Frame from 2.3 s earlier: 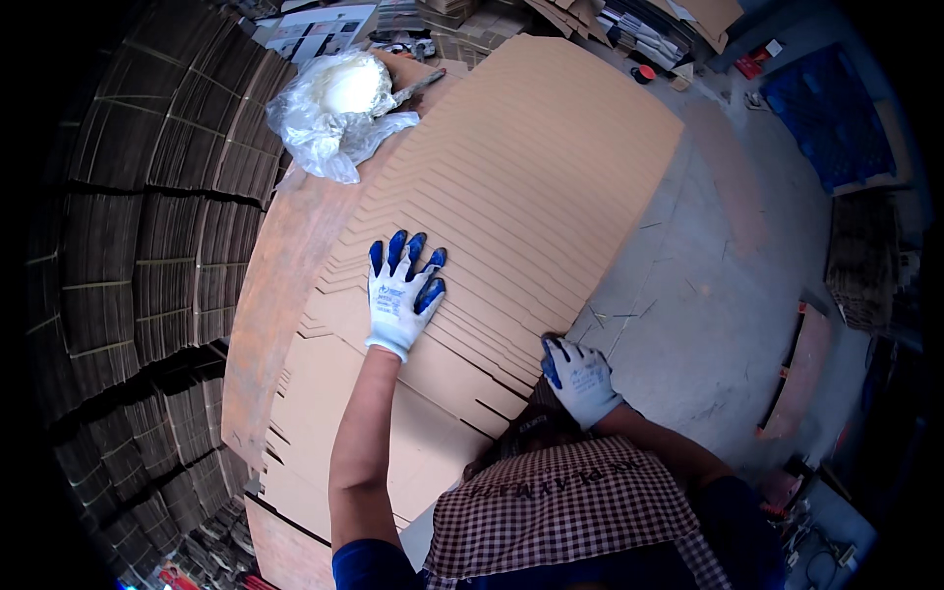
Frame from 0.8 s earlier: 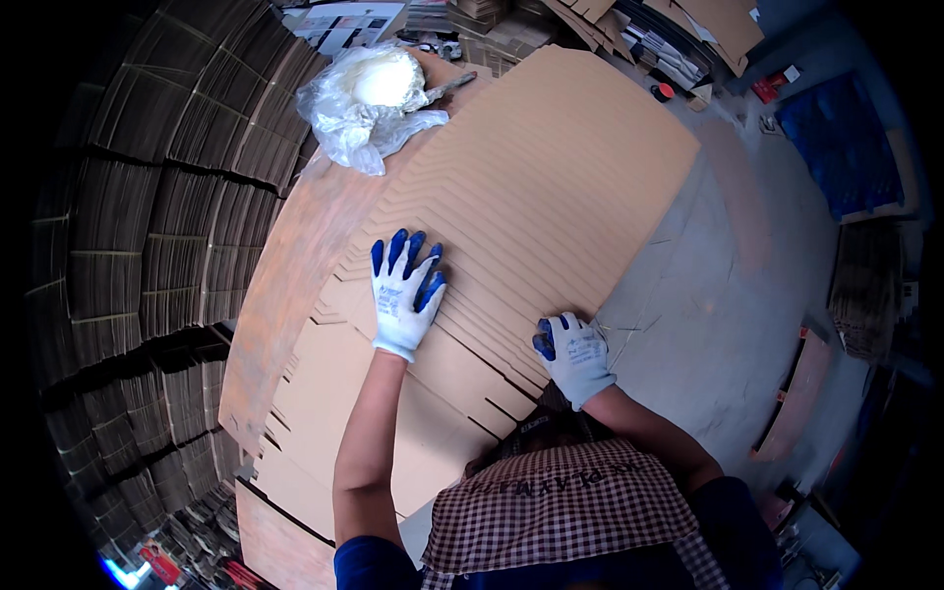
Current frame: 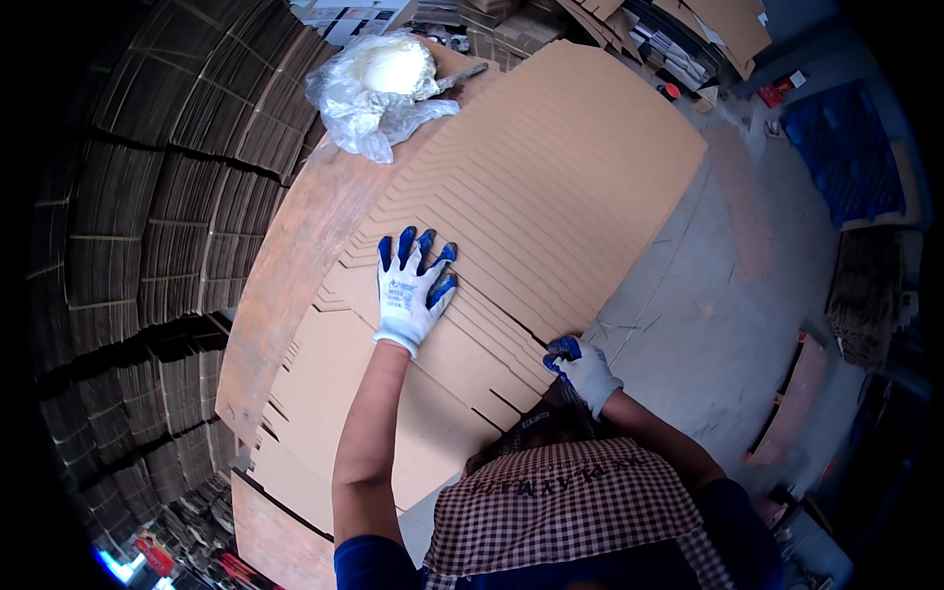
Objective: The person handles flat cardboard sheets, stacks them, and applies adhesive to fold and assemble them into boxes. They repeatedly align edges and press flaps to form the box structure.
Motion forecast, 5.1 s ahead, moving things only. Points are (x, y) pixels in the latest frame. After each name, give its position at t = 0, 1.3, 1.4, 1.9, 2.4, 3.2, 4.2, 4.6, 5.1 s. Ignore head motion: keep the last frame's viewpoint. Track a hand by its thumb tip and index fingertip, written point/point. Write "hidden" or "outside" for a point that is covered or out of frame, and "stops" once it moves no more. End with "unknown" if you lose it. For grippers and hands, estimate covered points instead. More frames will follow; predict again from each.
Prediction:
fanned stack of cardboard sheets: (479, 265) (473, 270) (473, 270) (470, 272) (470, 271) (465, 272) stops
left hand: (450, 282)/(451, 251) (519, 369)/(513, 309) stops
right hand: (549, 359)/(550, 349) (520, 315)/(529, 300) (521, 314)/(530, 300) (520, 316)/(533, 295) (520, 315)/(532, 294) (501, 341)/(512, 321) (543, 410)/(536, 374) (540, 403)/(534, 369) (544, 412)/(550, 381)

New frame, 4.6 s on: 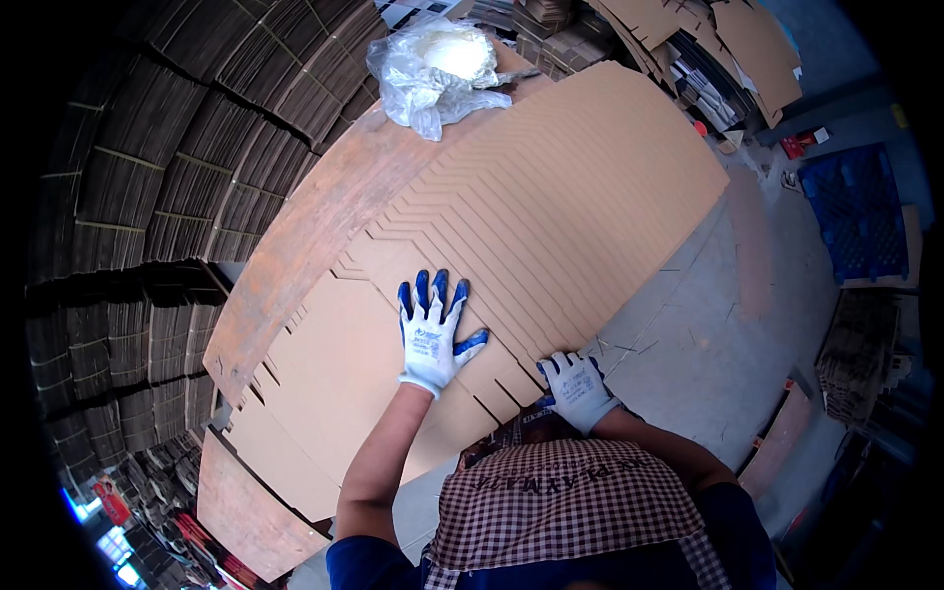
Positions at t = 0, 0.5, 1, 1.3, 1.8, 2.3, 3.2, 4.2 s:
fanned stack of cardboard sheets: (479, 271) (476, 272) (477, 271) (492, 287) stops
left hand: (484, 335)/(464, 283) (460, 304)/(439, 255) (475, 305)/(454, 259) (479, 300)/(454, 256) (494, 297)/(467, 252) (526, 324)/(509, 278) (480, 327)/(454, 288) (473, 312)/(436, 291)
right hand: (543, 399)/(543, 364) (548, 406)/(557, 377) (552, 408)/(559, 391) (557, 399)/(562, 382) (545, 343)/(546, 322) (539, 335)/(545, 313) (573, 374)/(567, 346) (523, 143)/(528, 151)

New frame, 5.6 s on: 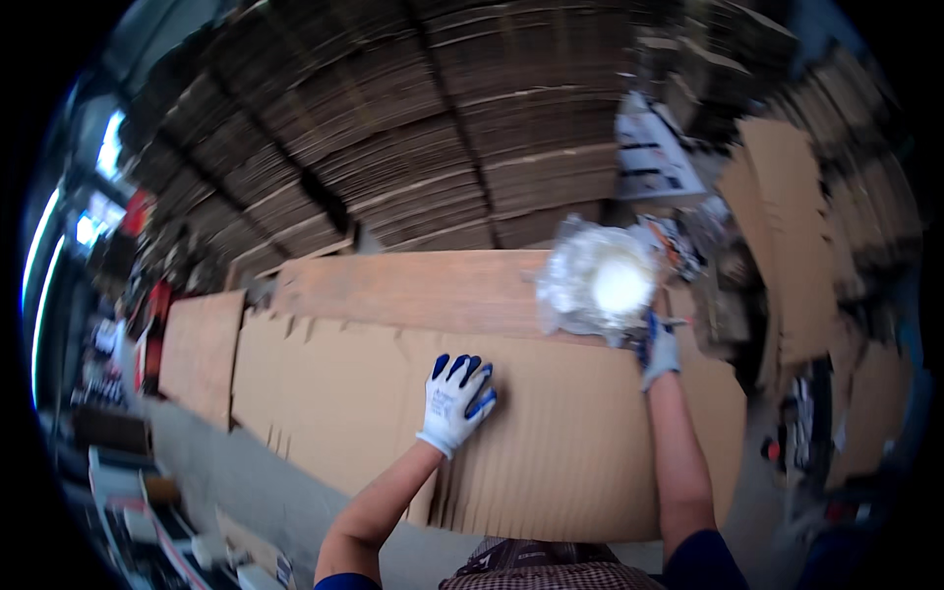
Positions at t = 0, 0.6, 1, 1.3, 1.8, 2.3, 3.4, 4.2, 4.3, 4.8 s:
glue brush: (661, 322) (663, 328) (636, 333) (677, 306) (638, 285) (648, 293) (716, 424) (585, 414) (530, 406) (478, 386)
left hand: (500, 394)/(495, 369) (573, 295)/(561, 295) (564, 273)/(555, 276) (546, 272)/(547, 277) (448, 402)/(443, 380) (462, 422)/(453, 396) (456, 417)/(449, 394) (452, 414)/(446, 391) (449, 413)/(445, 391) (441, 414)/(443, 393)
right hand: (656, 310)/(648, 318) (644, 317)/(639, 330) (639, 313)/(637, 319) (659, 300)/(652, 298) (625, 292)/(639, 280) (667, 283)/(659, 290) (705, 429)/(718, 419) (583, 428)/(595, 406) (528, 416)/(541, 394) (472, 391)/(486, 372)

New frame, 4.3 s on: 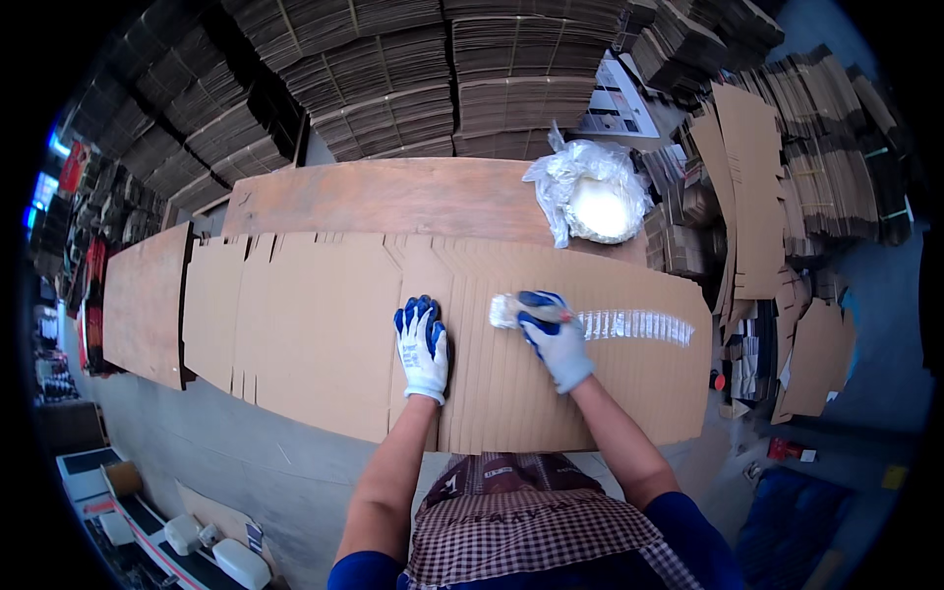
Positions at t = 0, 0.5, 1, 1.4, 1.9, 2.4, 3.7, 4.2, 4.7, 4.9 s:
glue brush: (528, 311) (474, 294) (468, 328) (463, 361) (460, 396) (457, 411) (466, 339) (473, 294) (478, 293) (488, 306)
left hand: (439, 328)/(432, 305) (433, 328)/(431, 307) (419, 328)/(427, 307) (425, 323)/(437, 306) (424, 333)/(434, 316) unknown
right hand: (523, 323)/(534, 301) (467, 300)/(478, 280) (456, 339)/(468, 317) (454, 371)/(465, 348) (452, 403)/(461, 381) (452, 419)/(460, 396) (459, 348)/(468, 327) (466, 300)/(476, 282) (469, 300)/(481, 280) (476, 317)/(489, 295)

